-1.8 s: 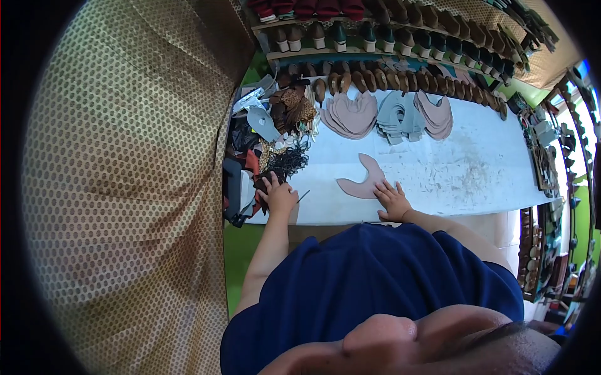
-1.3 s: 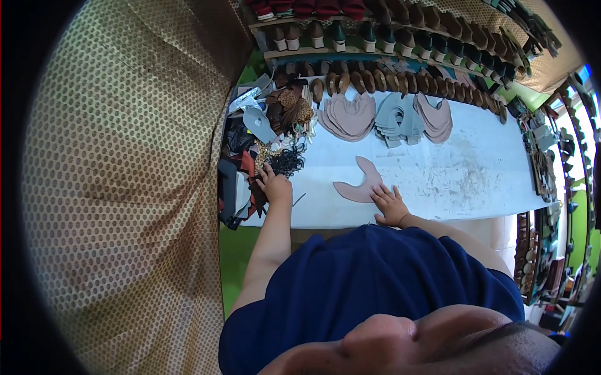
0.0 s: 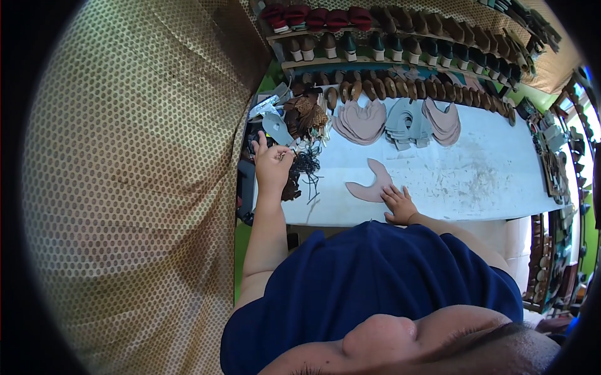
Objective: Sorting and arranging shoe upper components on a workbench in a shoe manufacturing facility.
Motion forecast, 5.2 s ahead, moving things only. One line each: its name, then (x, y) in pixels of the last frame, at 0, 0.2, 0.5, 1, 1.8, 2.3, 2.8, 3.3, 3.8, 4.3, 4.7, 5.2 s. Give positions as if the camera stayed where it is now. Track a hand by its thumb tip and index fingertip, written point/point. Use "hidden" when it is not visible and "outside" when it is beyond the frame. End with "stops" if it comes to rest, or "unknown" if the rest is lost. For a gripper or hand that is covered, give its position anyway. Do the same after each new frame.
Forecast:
thin black trim strip: hidden hidden hidden hidden (367, 173) (408, 178) (441, 161) (409, 161) (427, 148) (427, 158) (393, 178) (379, 181)
left hand: (290, 152)/(287, 151) (293, 152)/(291, 151) (297, 152)/(294, 149) (310, 175)/(308, 171) (307, 178)/(300, 164) (326, 195)/(319, 184) (306, 189)/(303, 182) (312, 192)/(308, 190) (309, 192)/(305, 185) (346, 201)/(337, 183) stops
right hand: (387, 215)/(383, 194) (384, 209)/(383, 189) (348, 177)/(345, 164) (316, 177)/(313, 171) (373, 153)/(375, 152) (418, 165)/(418, 165) (444, 155)/(442, 156) (430, 142)/(428, 143) (428, 137)/(426, 138) (426, 149)/(426, 148) (367, 186)/(367, 185) (351, 188)/(353, 188)

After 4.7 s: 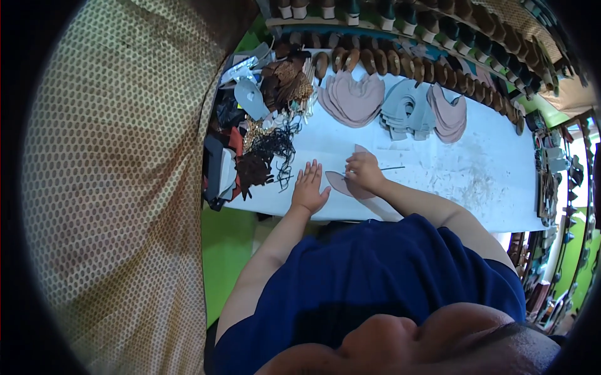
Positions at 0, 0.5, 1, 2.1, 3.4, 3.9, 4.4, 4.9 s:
thin black trim strip: (381, 169) (364, 170) (365, 170) (355, 174) (359, 183) (359, 185) (353, 185) (351, 183)
right hand: (350, 174)/(350, 172) (332, 174)/(333, 173) (332, 172)/(333, 170) (386, 178)/(385, 171) (383, 195)/(383, 187) (384, 197)/(384, 195) (380, 200)/(380, 199) (378, 199)/(379, 198)

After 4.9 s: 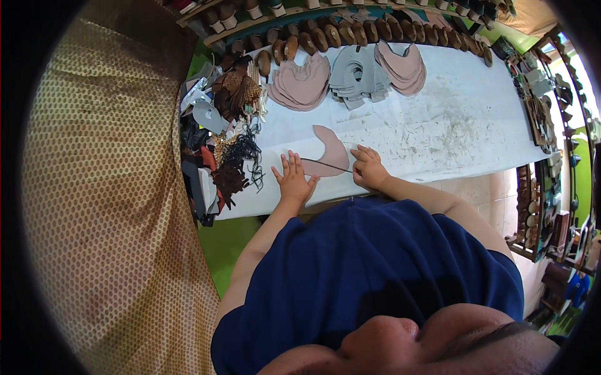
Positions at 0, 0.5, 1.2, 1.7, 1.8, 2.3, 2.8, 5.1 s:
pink U-shaped shoe upper: (334, 161) (334, 161) (334, 161) (334, 161) (334, 161) (334, 161) (332, 163) (334, 178)
left hand: (315, 176)/(298, 154) (323, 178)/(318, 157) (328, 179)/(316, 153) (330, 182)/(318, 156) (329, 182)/(319, 155) (331, 177)/(313, 155) (324, 178)/(322, 176) (335, 189)/(327, 162)
right hand: (356, 171)/(357, 171) (356, 171)/(356, 169) (357, 168)/(358, 168) (349, 139)/(343, 130) (347, 136)/(342, 127) (348, 139)/(342, 131) (350, 168)/(344, 164) (340, 150)/(337, 145)

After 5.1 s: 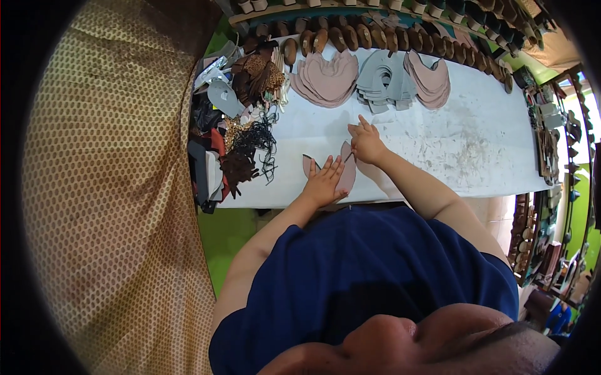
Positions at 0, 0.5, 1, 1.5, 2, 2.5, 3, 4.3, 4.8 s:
thin black trim strip: (345, 161) (341, 156) (342, 157) (338, 161) (334, 166) (330, 171) stops
right hand: (356, 152)/(353, 147) (343, 145)/(335, 131) (343, 145)/(332, 130) (345, 144)/(343, 136) (353, 135)/(351, 131) (349, 164)/(348, 139) (352, 157)/(355, 133) (309, 132)/(311, 118) (258, 124)/(256, 121)

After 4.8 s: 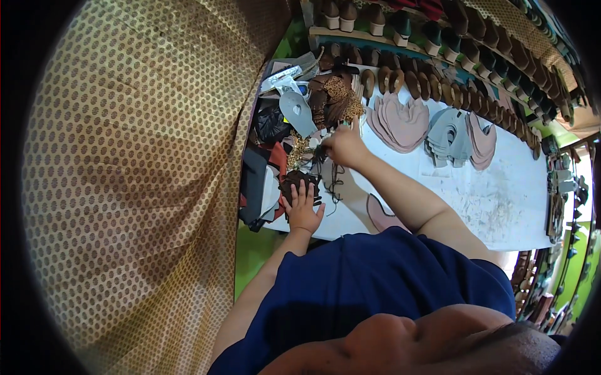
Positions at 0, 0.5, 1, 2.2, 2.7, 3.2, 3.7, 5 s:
pink U-shaped shoe upper: (384, 221) (384, 221) (384, 221) (384, 221) (384, 221) (384, 221) (380, 217) (494, 156)
tangled bundle of black strips: (322, 155) (332, 134) (335, 168) (334, 166) (336, 161) stops
right hand: (332, 152)/(328, 147) (338, 129)/(338, 117) (348, 174)/(346, 172) (329, 146)/(330, 132) (394, 203)/(398, 189) (398, 212)/(404, 189) (384, 227)/(388, 201) (503, 152)/(500, 143)

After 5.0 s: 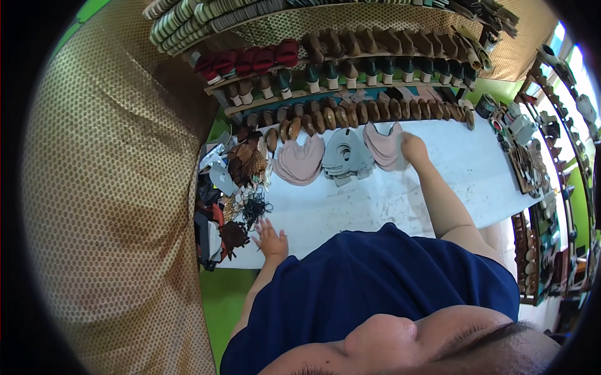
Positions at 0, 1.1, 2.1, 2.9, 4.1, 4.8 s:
pink U-shaped shoe upper: (302, 163) (302, 163) (304, 164) (296, 111) (323, 221) (322, 222)
left hand: (281, 232)/(265, 220) (294, 239)/(280, 223) unknown
right hand: (405, 142)/(401, 135) (307, 182)/(297, 171) (307, 172)/(306, 169) (306, 111)/(303, 108) (343, 228)/(336, 224) (340, 229)/(335, 220)

